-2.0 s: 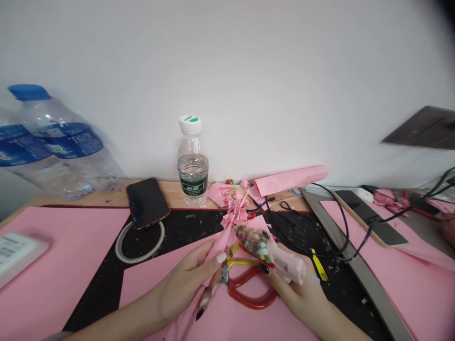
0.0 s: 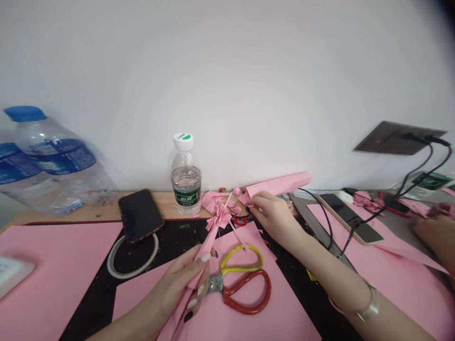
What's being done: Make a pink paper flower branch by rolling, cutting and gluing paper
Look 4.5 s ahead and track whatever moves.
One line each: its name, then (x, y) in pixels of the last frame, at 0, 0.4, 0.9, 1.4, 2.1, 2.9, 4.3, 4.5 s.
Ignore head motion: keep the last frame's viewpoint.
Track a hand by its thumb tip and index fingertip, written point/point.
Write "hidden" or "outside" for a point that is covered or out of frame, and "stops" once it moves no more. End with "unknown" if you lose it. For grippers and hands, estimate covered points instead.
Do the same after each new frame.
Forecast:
pink paper flower branch: (208, 244) (207, 244) (206, 244) (207, 244) (212, 249) (219, 258) (222, 258) (223, 258)
small pink paper flower: hidden hidden (242, 235) (244, 253) (243, 250) (235, 243) stops
left hand: (213, 253)/(207, 270) (211, 254)/(213, 261) (210, 253)/(211, 263) (211, 253)/(211, 264) (218, 257)/(221, 259) (222, 261)/(230, 253) (226, 265)/(231, 248) (225, 266)/(231, 248)
right hand: (252, 206)/(245, 208) (236, 201)/(228, 200) (251, 235)/(244, 231) (253, 261)/(243, 257) (253, 253)/(248, 258) (247, 254)/(242, 263) stops

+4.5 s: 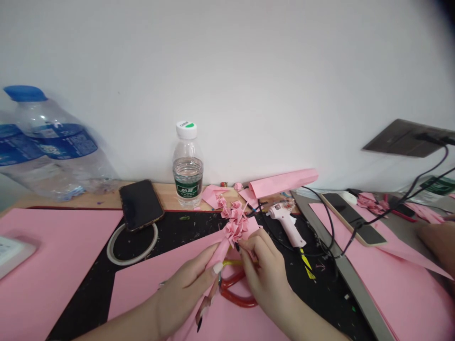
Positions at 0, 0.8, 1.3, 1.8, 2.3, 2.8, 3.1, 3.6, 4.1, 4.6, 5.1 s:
small pink paper flower: (235, 236) (238, 241) (236, 239) (241, 242) (237, 248) (238, 241) (237, 241) (240, 247) stops
left hand: (224, 258)/(230, 242) (222, 258)/(227, 241) (225, 263)/(227, 241) (224, 263)/(227, 242) (219, 255)/(226, 243) (223, 262)/(230, 249) (223, 260)/(227, 243) (227, 268)/(228, 243) stops
right hand: (245, 248)/(240, 255) (249, 252)/(247, 263) (246, 248)/(250, 263) (250, 252)/(259, 271) (244, 250)/(249, 266) (247, 246)/(253, 263) (244, 246)/(247, 259) (249, 247)/(254, 267) (247, 245)/(248, 262) (245, 247)/(248, 263) (246, 249)/(248, 266)

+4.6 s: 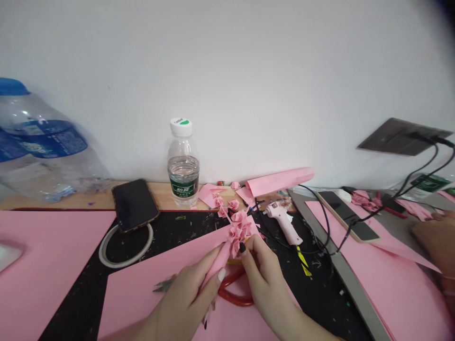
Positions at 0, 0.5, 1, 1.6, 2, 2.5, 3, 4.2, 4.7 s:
pink paper flower branch: (223, 255) (223, 258) (223, 258) (223, 254) (215, 249) (223, 256) (223, 256) (210, 250) (208, 248)
left hand: (224, 270)/(227, 244) (225, 271)/(228, 247) (224, 271)/(227, 245) (222, 270)/(226, 246) (217, 255)/(223, 240) (225, 265)/(231, 251) (226, 268)/(230, 254) (214, 255)/(219, 244) (214, 249)/(219, 245)
right hand: (242, 247)/(245, 263) (243, 249)/(246, 266) (242, 246)/(245, 265) (241, 246)/(244, 264) (265, 241)/(258, 239) (242, 249)/(235, 250) (242, 249)/(236, 254) (283, 217)/(282, 209) (280, 221)/(288, 212)

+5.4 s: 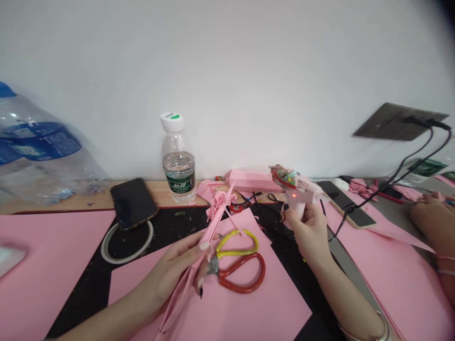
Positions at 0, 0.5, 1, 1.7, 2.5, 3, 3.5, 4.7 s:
pale pink hot glue gun: (297, 189) (258, 220) (257, 220) (257, 221) (272, 206) (284, 198) (284, 205) (279, 215)
long folded pink paper: (253, 179) (267, 202) (265, 203) (266, 202) (261, 196) (270, 183) stops
left hand: (211, 241)/(212, 251) (213, 242)/(216, 245) (207, 241)/(214, 234) (211, 245)/(213, 232) (205, 241)/(210, 233) (205, 241)/(209, 232) (203, 241)/(208, 232) (201, 239)/(208, 231)
right hand: (284, 208)/(285, 202) (256, 233)/(255, 232) (258, 233)/(261, 240) (260, 233)/(257, 236) (264, 216)/(261, 217) (278, 206)/(275, 200) (291, 215)/(286, 207) (247, 197)/(237, 198)

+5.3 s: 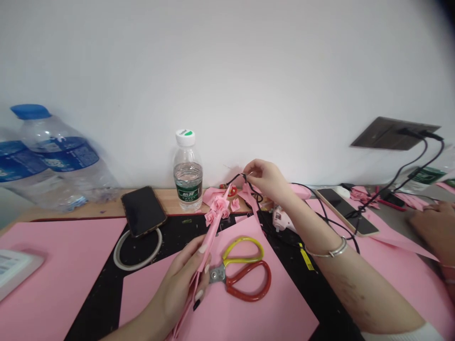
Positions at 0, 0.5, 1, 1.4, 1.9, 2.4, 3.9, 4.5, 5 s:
thin black cord: (247, 184) (239, 193) (254, 197) (245, 194) (248, 195) (253, 198) stops
right hand: (251, 177)/(243, 174) (243, 185)/(235, 188) (276, 153)/(270, 152) (249, 187)/(240, 189) (244, 197)/(238, 199) (264, 158)/(253, 158) (277, 155)/(269, 158) (240, 202)/(233, 207) (240, 203)/(236, 207)

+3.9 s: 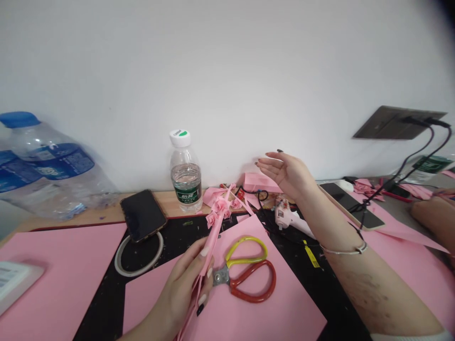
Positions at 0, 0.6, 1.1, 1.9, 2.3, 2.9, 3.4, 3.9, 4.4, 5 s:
pink paper flower branch: (211, 241) (211, 240) (211, 240) (213, 241) (217, 244) (221, 249) (222, 249) (221, 249) (222, 251) (225, 253)
small pink paper flower: (236, 203) (236, 203) (233, 203) (254, 201) (244, 225) (243, 222) (243, 223) (247, 223) stops
left hand: (211, 248)/(217, 240) (211, 248)/(217, 240) (210, 249)/(216, 240) (213, 249)/(218, 239) (222, 251)/(223, 239) (226, 257)/(223, 236) (226, 257)/(226, 236) (228, 260)/(226, 239) (226, 264)/(224, 240) (228, 271)/(227, 242)
right hand: (277, 151)/(269, 155) (241, 201)/(234, 206) (241, 202)/(237, 206) (259, 203)/(259, 206) (244, 230)/(246, 231) (246, 230)/(248, 237) (247, 233)/(248, 239) (248, 232)/(250, 241) (249, 231)/(253, 244) (247, 231)/(253, 244)

